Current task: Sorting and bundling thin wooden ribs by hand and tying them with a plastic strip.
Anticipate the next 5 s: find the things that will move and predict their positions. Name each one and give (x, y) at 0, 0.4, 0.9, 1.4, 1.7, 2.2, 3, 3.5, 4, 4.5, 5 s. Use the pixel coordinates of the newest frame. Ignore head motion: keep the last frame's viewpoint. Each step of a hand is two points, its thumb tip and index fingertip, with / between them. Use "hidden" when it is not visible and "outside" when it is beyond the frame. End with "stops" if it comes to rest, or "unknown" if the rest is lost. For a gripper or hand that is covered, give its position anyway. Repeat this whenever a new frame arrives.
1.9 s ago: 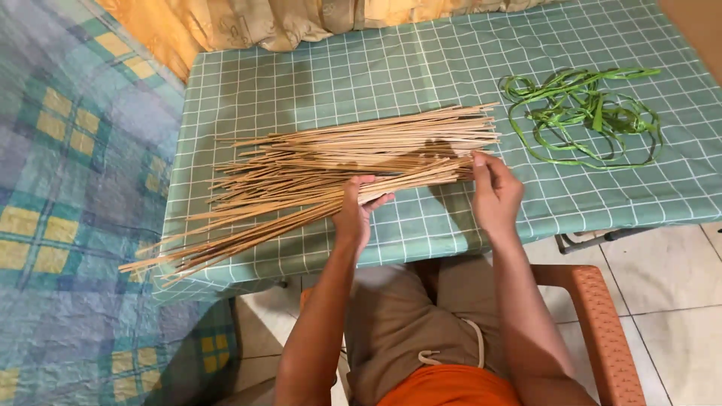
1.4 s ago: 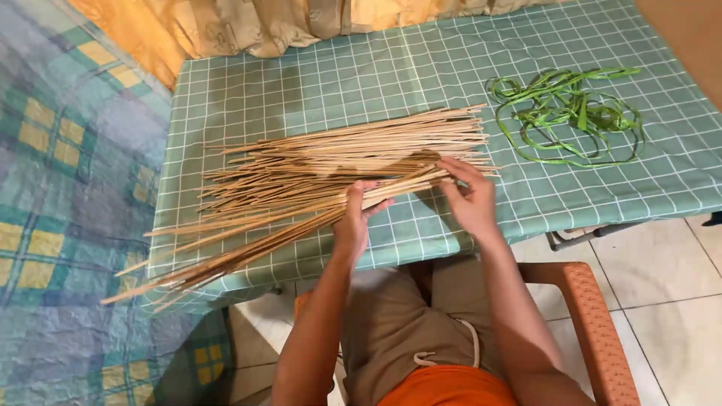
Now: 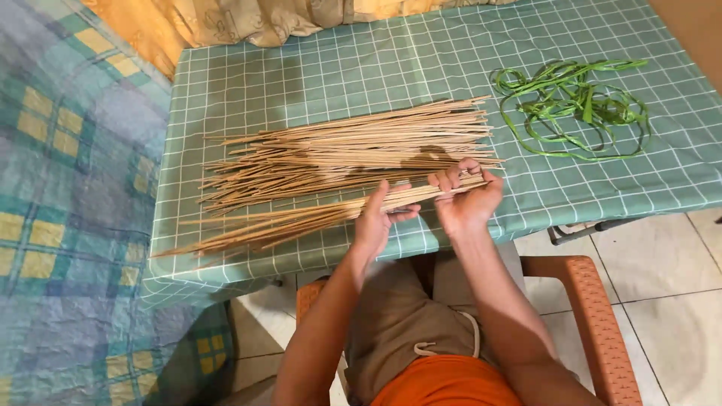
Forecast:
bundle of thin wooden ribs: (333, 213) (317, 210) (321, 205) (316, 201) (311, 205) (306, 203) stops
thin wooden rib: hidden hidden hidden (367, 140) (324, 183) hidden hidden hidden hidden hidden hidden
thin wooden rib: hidden hidden hidden hidden hidden hidden hidden hidden hidden (359, 149) (343, 163)
left hand: (382, 182)/(407, 184) (364, 187)/(375, 177) (363, 175)/(391, 189) (368, 178)/(382, 169) (372, 183)/(372, 174) (351, 179)/(365, 181) (346, 179)/(358, 186) (351, 178)/(363, 186) (348, 176)/(363, 182) (355, 177)/(367, 185) (371, 178)/(379, 168)
right hand: (488, 171)/(466, 164) (482, 157)/(489, 130) (453, 170)/(456, 166) (476, 163)/(470, 161) (470, 180)/(458, 178) (483, 158)/(491, 149) (471, 170)/(470, 168) (470, 174)/(471, 165) (466, 175)/(465, 158) (481, 161)/(476, 159) (481, 167)/(474, 163)

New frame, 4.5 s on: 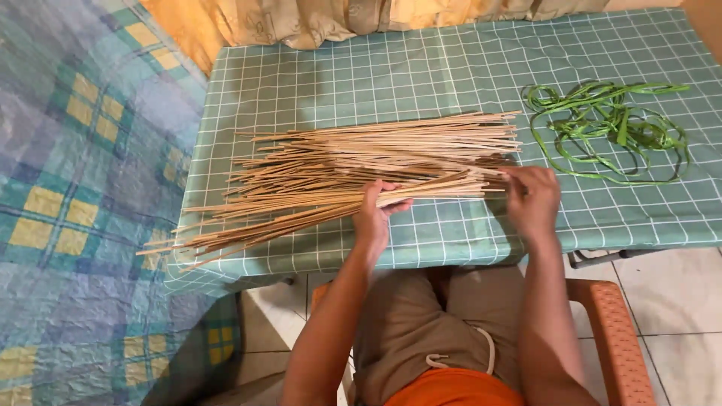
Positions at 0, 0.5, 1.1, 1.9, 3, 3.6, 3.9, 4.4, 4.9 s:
thin wooden rib: (384, 156) (367, 168) (367, 173) hidden hidden hidden hidden hidden hidden
thin wooden rib: hidden hidden hidden hidden hidden (397, 139) (367, 163) hidden hidden
left hand: (377, 183)/(389, 191) (395, 185)/(403, 176) (388, 178)/(390, 164) (370, 178)/(374, 181) (361, 177)/(373, 183) (370, 180)/(381, 188) (386, 183)/(392, 173) (385, 182)/(396, 188) (373, 184)/(381, 184)
right hand: (506, 177)/(501, 174) (506, 183)/(500, 179) (503, 189)/(500, 187) (543, 169)/(540, 166) (481, 190)/(479, 185) (520, 172)/(518, 171) (498, 175)/(494, 177) (481, 189)/(475, 186) (522, 175)/(520, 167)

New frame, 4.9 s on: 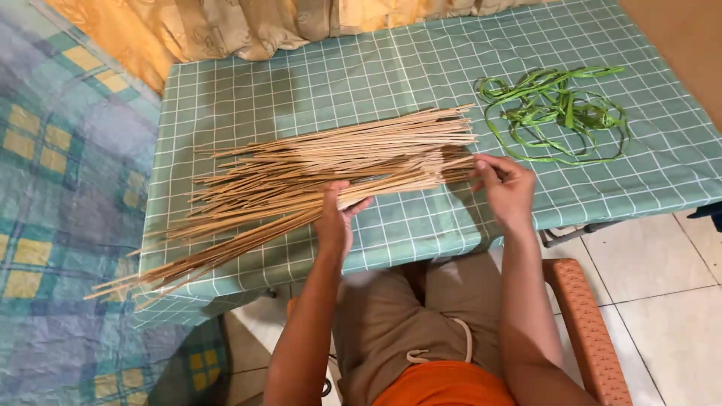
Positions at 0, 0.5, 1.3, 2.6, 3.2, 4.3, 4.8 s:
bundle of thin wooden ribs: (288, 212) (286, 213) (316, 232) (302, 217) stops
thin wooden rib: hidden hidden hidden hidden (346, 175) (323, 194) hidden
left hand: (336, 188)/(346, 187) (336, 186)/(345, 187) (382, 202)/(387, 204) (349, 191)/(365, 176) (351, 193)/(368, 181) (358, 190)/(361, 167) (345, 184)/(362, 184)
right hand: (479, 164)/(476, 156) (453, 180)/(449, 168) (442, 169)/(443, 159) (463, 179)/(456, 173) (476, 165)/(473, 163) (464, 174)/(451, 169) (464, 167)/(460, 156)

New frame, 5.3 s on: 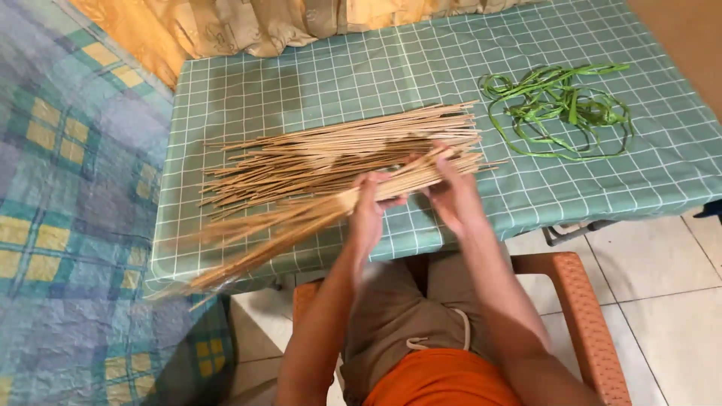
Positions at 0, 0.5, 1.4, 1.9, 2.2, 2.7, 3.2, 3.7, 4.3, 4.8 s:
bundle of thin wooden ribs: (327, 208) (333, 204) (333, 200) (314, 202) (311, 203) (304, 207) (303, 206) (303, 205) (303, 205) (297, 208)
left hand: (372, 174)/(383, 178) (354, 168)/(375, 198) (385, 178)/(402, 175) (353, 180)/(369, 178) (349, 184)/(362, 183) (360, 186)/(365, 168) (351, 182)/(364, 181) (351, 184)/(366, 182) (351, 186)/(365, 185) (330, 182)/(345, 175)
right hand: (437, 154)/(435, 145) (519, 158)/(463, 138) (490, 161)/(463, 156) (463, 185)/(454, 170) (459, 169)/(450, 165) (475, 159)/(469, 159) (462, 165)/(454, 160) (466, 174)/(462, 166) (452, 176)/(454, 171) (452, 178)/(447, 171)

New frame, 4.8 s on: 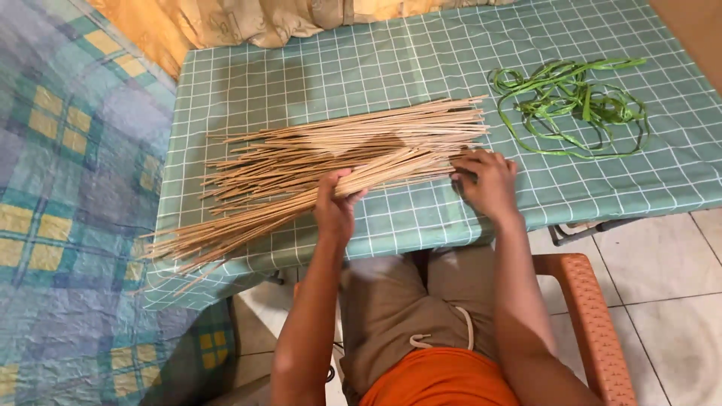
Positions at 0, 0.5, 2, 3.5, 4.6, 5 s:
left hand: (333, 177)/(348, 170) (342, 179)/(360, 175) (345, 175)/(359, 176) (360, 176)/(367, 162) (342, 174)/(359, 172) (346, 177)/(362, 174)
right hand: (458, 176)/(453, 168) (479, 157)/(476, 158) (462, 164)/(457, 146) (476, 166)/(457, 167) (470, 178)/(467, 162) (470, 167)/(466, 168)

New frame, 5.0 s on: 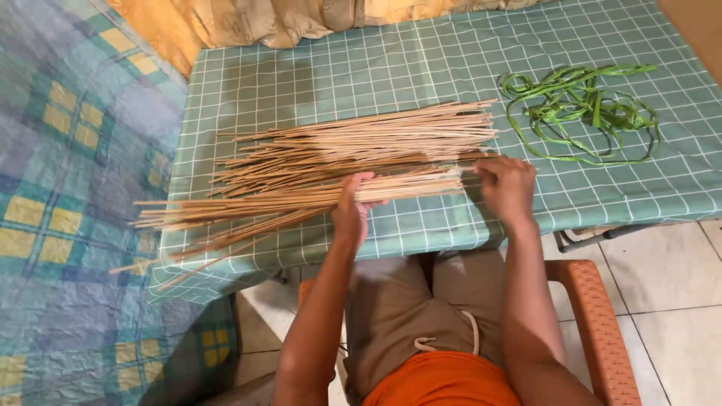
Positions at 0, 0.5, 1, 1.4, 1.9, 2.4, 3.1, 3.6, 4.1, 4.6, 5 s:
thin wooden rib: hidden hidden hidden hidden hidden hidden (350, 178) (372, 130) (332, 178) hidden hidden
left hand: (354, 178)/(370, 176) (367, 178)/(375, 164) (353, 175)/(361, 174) (355, 175)/(362, 174) (356, 175)/(362, 173) (356, 176)/(364, 173) (366, 177)/(364, 159) (366, 177)/(365, 158) (368, 178)/(374, 165) (362, 176)/(372, 173) (363, 176)/(374, 174)
right hand: (477, 172)/(474, 172) (462, 178)/(447, 181) (494, 160)/(499, 141) (483, 165)/(470, 155) (472, 183)/(469, 167) (473, 175)/(470, 177) (488, 166)/(481, 166) (491, 158)/(483, 154) (472, 168)/(467, 165) (484, 162)/(483, 154) (476, 172)/(463, 161)

